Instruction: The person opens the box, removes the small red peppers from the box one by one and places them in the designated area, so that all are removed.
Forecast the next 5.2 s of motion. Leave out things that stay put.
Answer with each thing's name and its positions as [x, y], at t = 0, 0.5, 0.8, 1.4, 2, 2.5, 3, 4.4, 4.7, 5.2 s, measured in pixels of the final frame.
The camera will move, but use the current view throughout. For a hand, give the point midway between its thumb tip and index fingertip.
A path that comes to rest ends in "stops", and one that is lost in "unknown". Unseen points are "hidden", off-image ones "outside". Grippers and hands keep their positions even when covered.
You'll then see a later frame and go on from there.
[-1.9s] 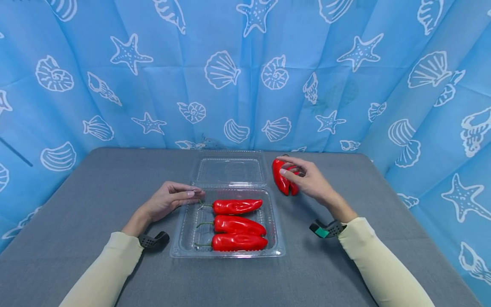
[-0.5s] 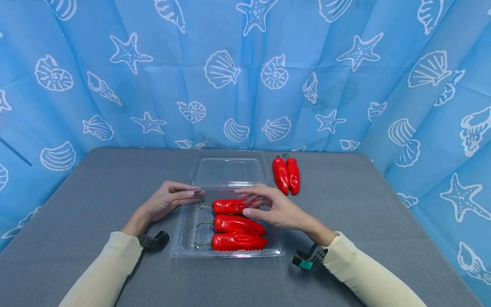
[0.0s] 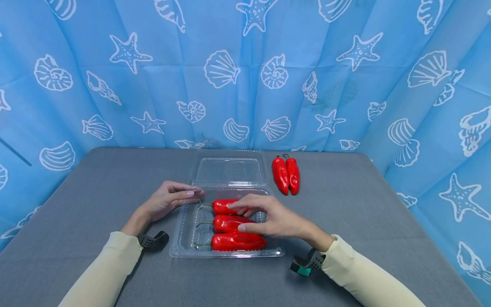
red pepper: [237, 224] [237, 224] [238, 224] [239, 226] [239, 228] [239, 228] [239, 228] [240, 216] [243, 213] [254, 199]
right hand: [240, 219] [238, 225] [237, 228] [235, 233] [234, 236] [234, 237] [235, 236] [239, 222] [242, 216] [253, 200]

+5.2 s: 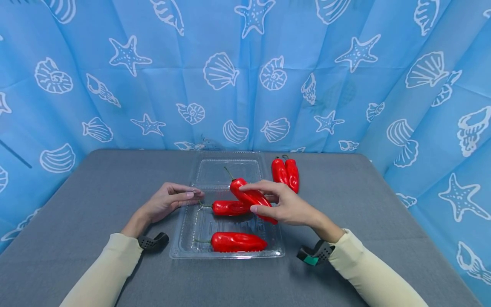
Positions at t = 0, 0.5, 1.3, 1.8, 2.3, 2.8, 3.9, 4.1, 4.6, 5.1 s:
red pepper: [253, 200] [273, 179] [302, 167] [307, 169] [306, 173] stops
right hand: [252, 200] [273, 178] [302, 160] [310, 163] [309, 168] [308, 169] [309, 168] [310, 166] [308, 161] [292, 165]

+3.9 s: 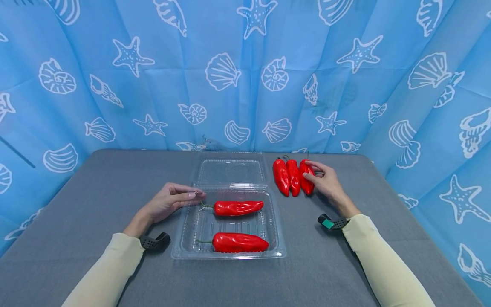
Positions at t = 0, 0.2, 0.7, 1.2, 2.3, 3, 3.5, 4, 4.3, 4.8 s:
right hand: [311, 169] [312, 167] [310, 161] [293, 165] [256, 201] [242, 225] [239, 236] [239, 241] [238, 243] [237, 245]

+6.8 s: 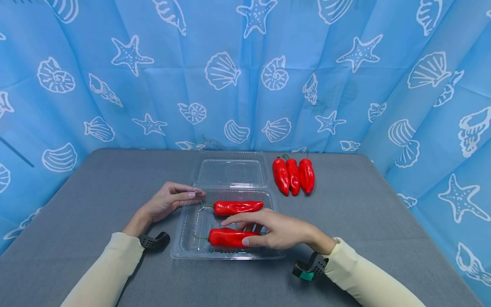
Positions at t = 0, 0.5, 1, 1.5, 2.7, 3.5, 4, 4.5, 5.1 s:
red pepper: [236, 239] [238, 229] [239, 226] [241, 219] [281, 175] [309, 163] [320, 164] [322, 172] [322, 175]
right hand: [239, 236] [241, 230] [242, 226] [244, 221] [283, 175] [312, 159] [323, 161] [325, 167] [324, 170]

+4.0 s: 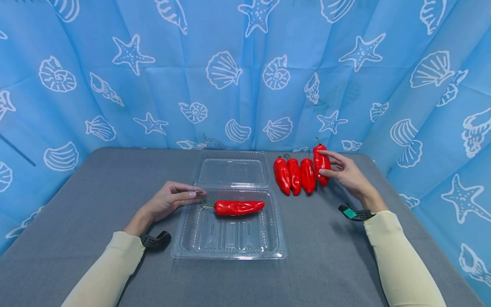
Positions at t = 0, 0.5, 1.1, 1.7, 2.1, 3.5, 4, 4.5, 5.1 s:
red pepper: [321, 165] [324, 172] [323, 175] stops
right hand: [324, 160] [327, 167] [325, 170] [324, 170] [324, 169] [319, 160] [303, 165] [282, 176] [265, 190]

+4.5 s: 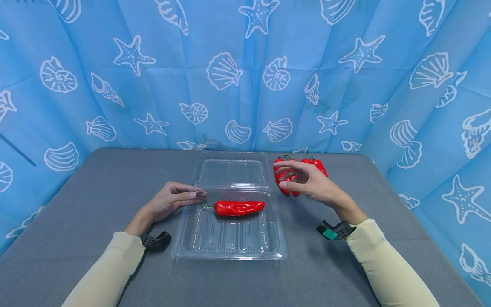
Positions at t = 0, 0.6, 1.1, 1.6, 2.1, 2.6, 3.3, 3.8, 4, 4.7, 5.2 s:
red pepper: [239, 208] [239, 208] [239, 208] [239, 208] [239, 208] [237, 208] [238, 211] [237, 217] [237, 217] [238, 225] [241, 225]
right hand: [283, 177] [266, 190] [253, 202] [248, 207] [245, 211] [242, 211] [239, 219] [238, 225] [237, 226] [239, 229] [241, 233]

